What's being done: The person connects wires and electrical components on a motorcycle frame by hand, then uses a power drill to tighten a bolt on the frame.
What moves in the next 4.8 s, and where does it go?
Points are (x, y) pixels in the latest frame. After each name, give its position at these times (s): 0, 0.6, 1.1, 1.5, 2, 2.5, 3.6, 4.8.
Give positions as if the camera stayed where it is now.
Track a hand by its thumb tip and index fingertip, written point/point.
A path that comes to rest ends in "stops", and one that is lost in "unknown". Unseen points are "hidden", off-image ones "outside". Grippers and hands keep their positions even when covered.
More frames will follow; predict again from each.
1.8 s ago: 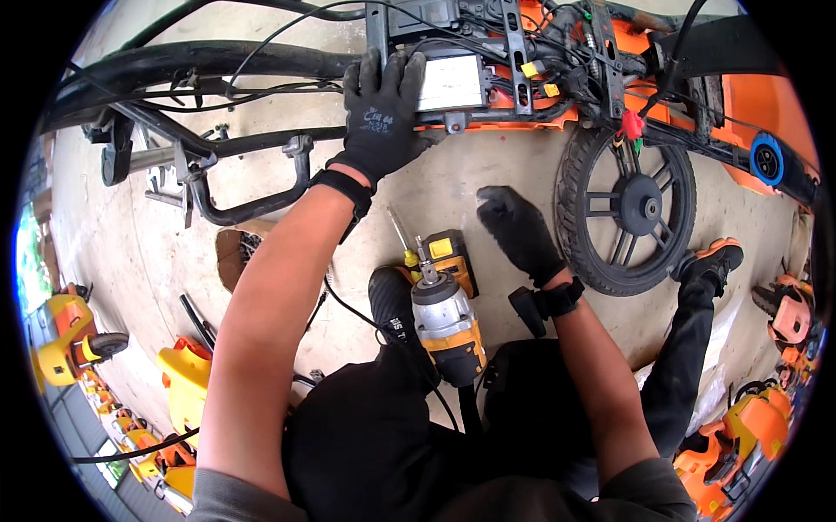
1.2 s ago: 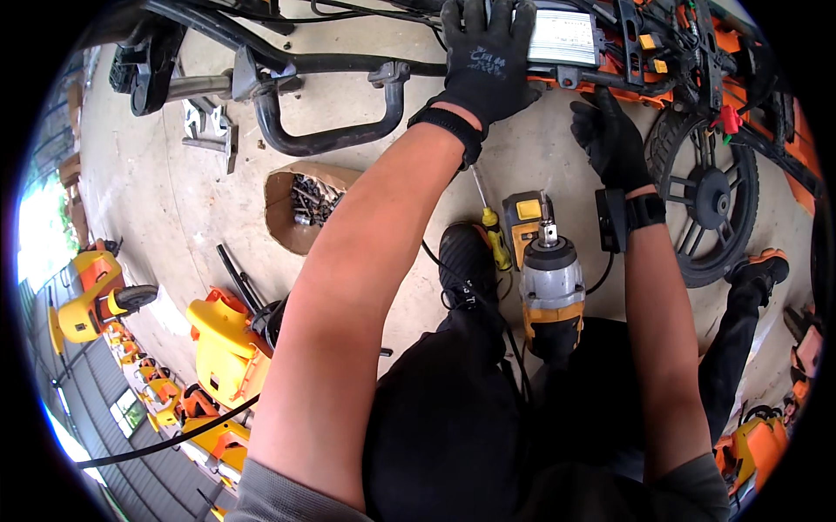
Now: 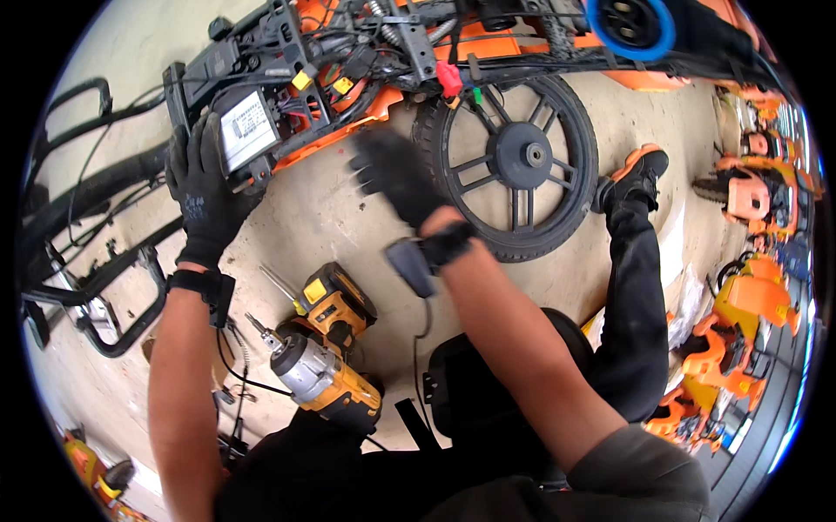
left hand: (254, 171)/(214, 114) (257, 171)/(214, 111) (251, 174)/(211, 113) (255, 173)/(212, 119) (252, 187)/(209, 130) (255, 186)/(209, 126) (261, 175)/(218, 114) (252, 181)/(215, 115)
right hand: (378, 127)/(371, 139) (463, 106)/(468, 95) (485, 102)/(489, 93) (495, 85)/(481, 82) (509, 66)/(487, 76) (503, 60)/(484, 77) (504, 85)/(486, 93) (364, 311)/(336, 271)

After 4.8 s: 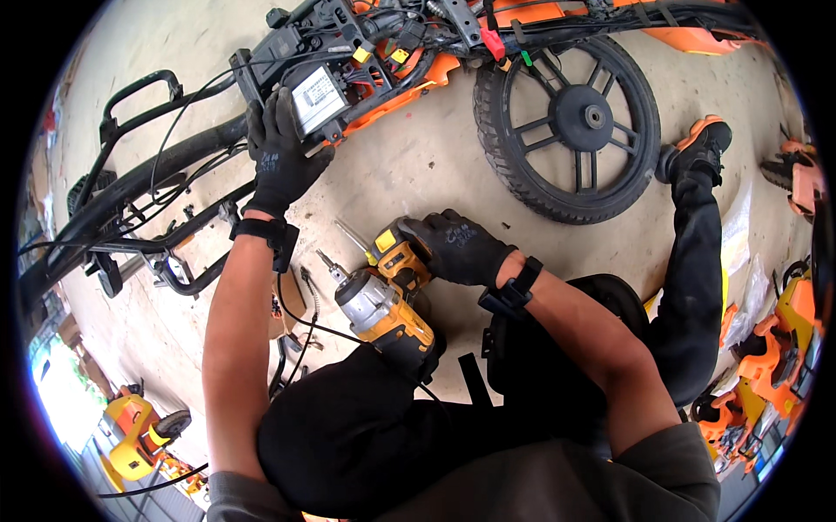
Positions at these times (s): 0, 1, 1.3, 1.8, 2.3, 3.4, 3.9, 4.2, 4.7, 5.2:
yellow DeWalt cordless impact driver: (389, 300) (404, 292) (430, 246) (519, 237) (496, 214) (455, 200) (485, 213) (525, 220) (728, 210) hidden
left hand: (325, 144)/(285, 90) (299, 149)/(269, 111) (301, 159)/(270, 130) (311, 163)/(280, 138) (346, 149)/(295, 113) (310, 132)/(277, 109) (327, 167)/(294, 128) (343, 199)/(313, 150) (690, 315)/(698, 199) unknown
right hand: (431, 262)/(406, 224) (401, 293)/(386, 264) (429, 271)/(416, 250) (503, 247)/(505, 231) (482, 237)/(479, 204) (463, 237)/(445, 189) (499, 243)/(467, 191) (547, 263)/(500, 203) (710, 233)/(689, 189) unknown

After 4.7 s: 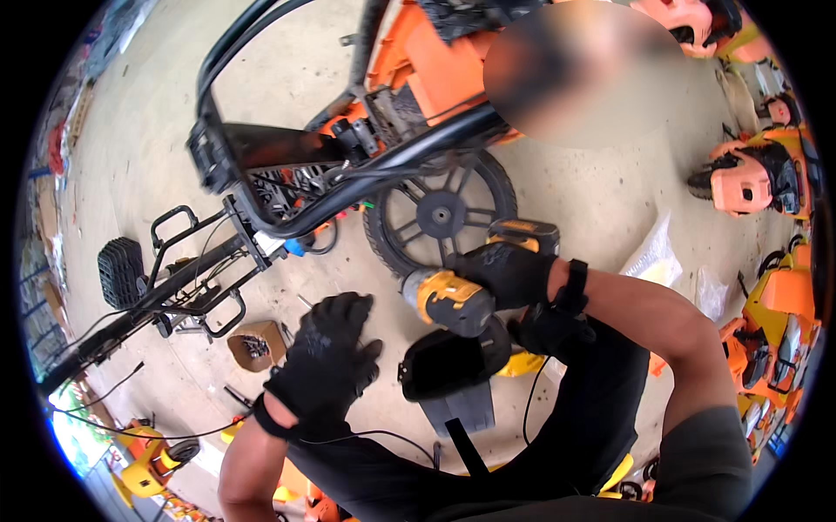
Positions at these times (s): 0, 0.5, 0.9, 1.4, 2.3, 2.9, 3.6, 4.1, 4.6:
yellow DeWalt cordless impact driver: (470, 284) (711, 236) (775, 176) hidden hidden outside (177, 84) (223, 111) (243, 119)
left hand: (378, 345)/(372, 300) (617, 16)/outside outside (445, 4)/(412, 30) (445, 31)/(400, 119) outside/(455, 12) (209, 57)/(215, 81) (249, 106)/(257, 101) (258, 91)/(268, 104)
right hand: (465, 299)/(447, 275) (703, 258)/(703, 228) (771, 192)/(767, 174) unknown

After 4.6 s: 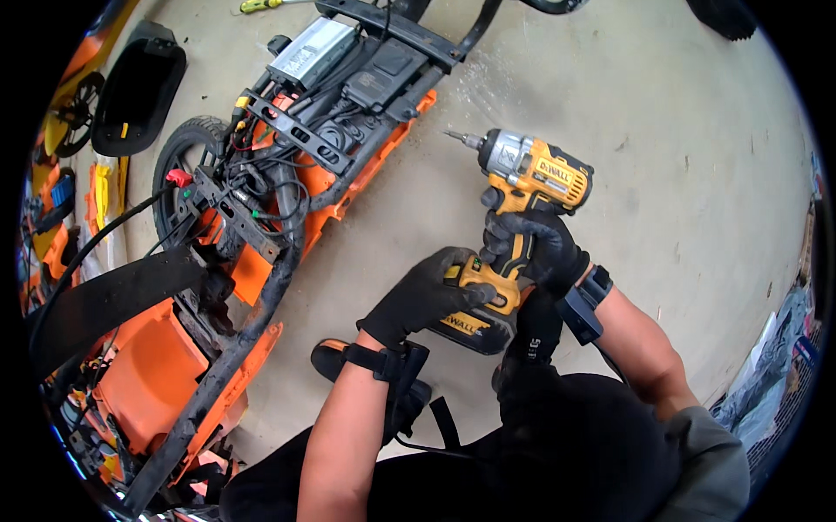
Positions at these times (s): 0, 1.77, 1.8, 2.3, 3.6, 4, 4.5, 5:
yellow DeWalt cordless impact driver: (512, 232) (470, 221) (470, 219) (470, 212) (468, 233) (483, 232) (462, 220) (461, 214)
left hand: (487, 296)/(479, 264) (468, 165)/(457, 167) (467, 158)/(458, 170) (445, 147)/(463, 154) (437, 288)/(389, 232) (401, 257)/(428, 200) (399, 271)/(396, 248) (417, 250)/(411, 235)
right hand: (510, 221)/(486, 199) (470, 196)/(451, 195) (469, 196)/(451, 195) (453, 208)/(442, 198) (473, 186)/(438, 178) (495, 171)/(455, 177) (467, 193)/(440, 183) (463, 197)/(439, 182)

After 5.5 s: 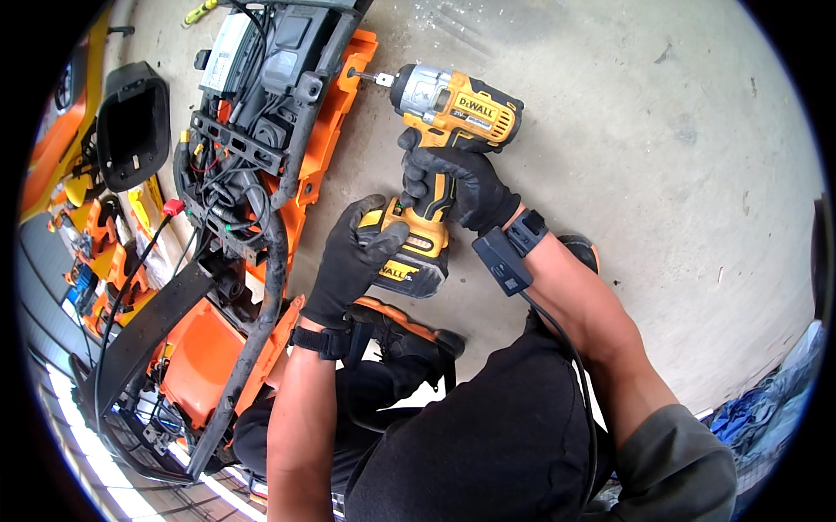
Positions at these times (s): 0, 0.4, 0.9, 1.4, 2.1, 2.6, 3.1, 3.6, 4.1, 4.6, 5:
yellow DeWalt cordless impact driver: (436, 170) (435, 169) (444, 170) (406, 255) (399, 245) (394, 256) (391, 264) (401, 241) (408, 244) (392, 281) (367, 308)
left hand: (404, 235)/(386, 208) (403, 233)/(388, 208) (416, 233)/(394, 206) (384, 311)/(370, 277) (378, 296)/(364, 266) (363, 310)/(353, 281) (355, 315)/(349, 290) (374, 284)/(373, 252) (380, 295)/(376, 260) (387, 336)/(382, 296) (370, 360)/(364, 327)
right hand: (424, 154)/(401, 139) (426, 154)/(399, 135) (443, 153)/(412, 132) (395, 270)/(374, 237) (385, 257)/(367, 226) (381, 264)/(364, 247) (379, 260)/(359, 251) (384, 260)/(376, 234) (393, 261)/(380, 231) (378, 299)/(362, 272) (347, 324)/(336, 301)

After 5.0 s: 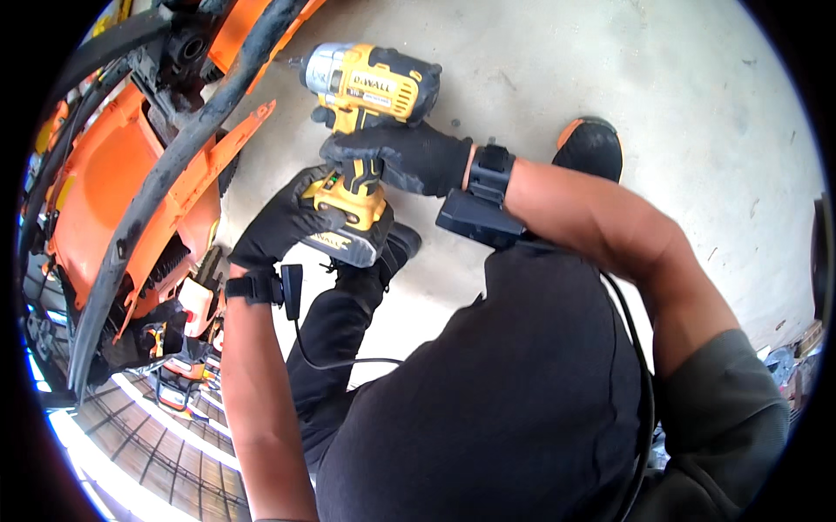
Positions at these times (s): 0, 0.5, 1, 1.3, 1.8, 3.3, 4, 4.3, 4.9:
yellow DeWalt cordless impact driver: (362, 137) (355, 134) (359, 129) (351, 137) (335, 140) (382, 108) (381, 114) (378, 117) (446, 127)
left hand: (342, 217)/(337, 173) (335, 204)/(330, 162) (329, 197)/(324, 156) (308, 200)/(304, 167) (284, 204)/(286, 172) (209, 128)/(277, 107) (247, 88)/(218, 59) (242, 81)/(212, 65) (242, 96)/(212, 77)
right hand: (339, 143)/(323, 117) (338, 140)/(320, 113) (340, 129)/(320, 104) (332, 122)/(313, 110) (316, 135)/(302, 119) (358, 134)/(353, 109) (361, 141)/(358, 114) (358, 136)/(350, 101) (429, 120)/(424, 110)

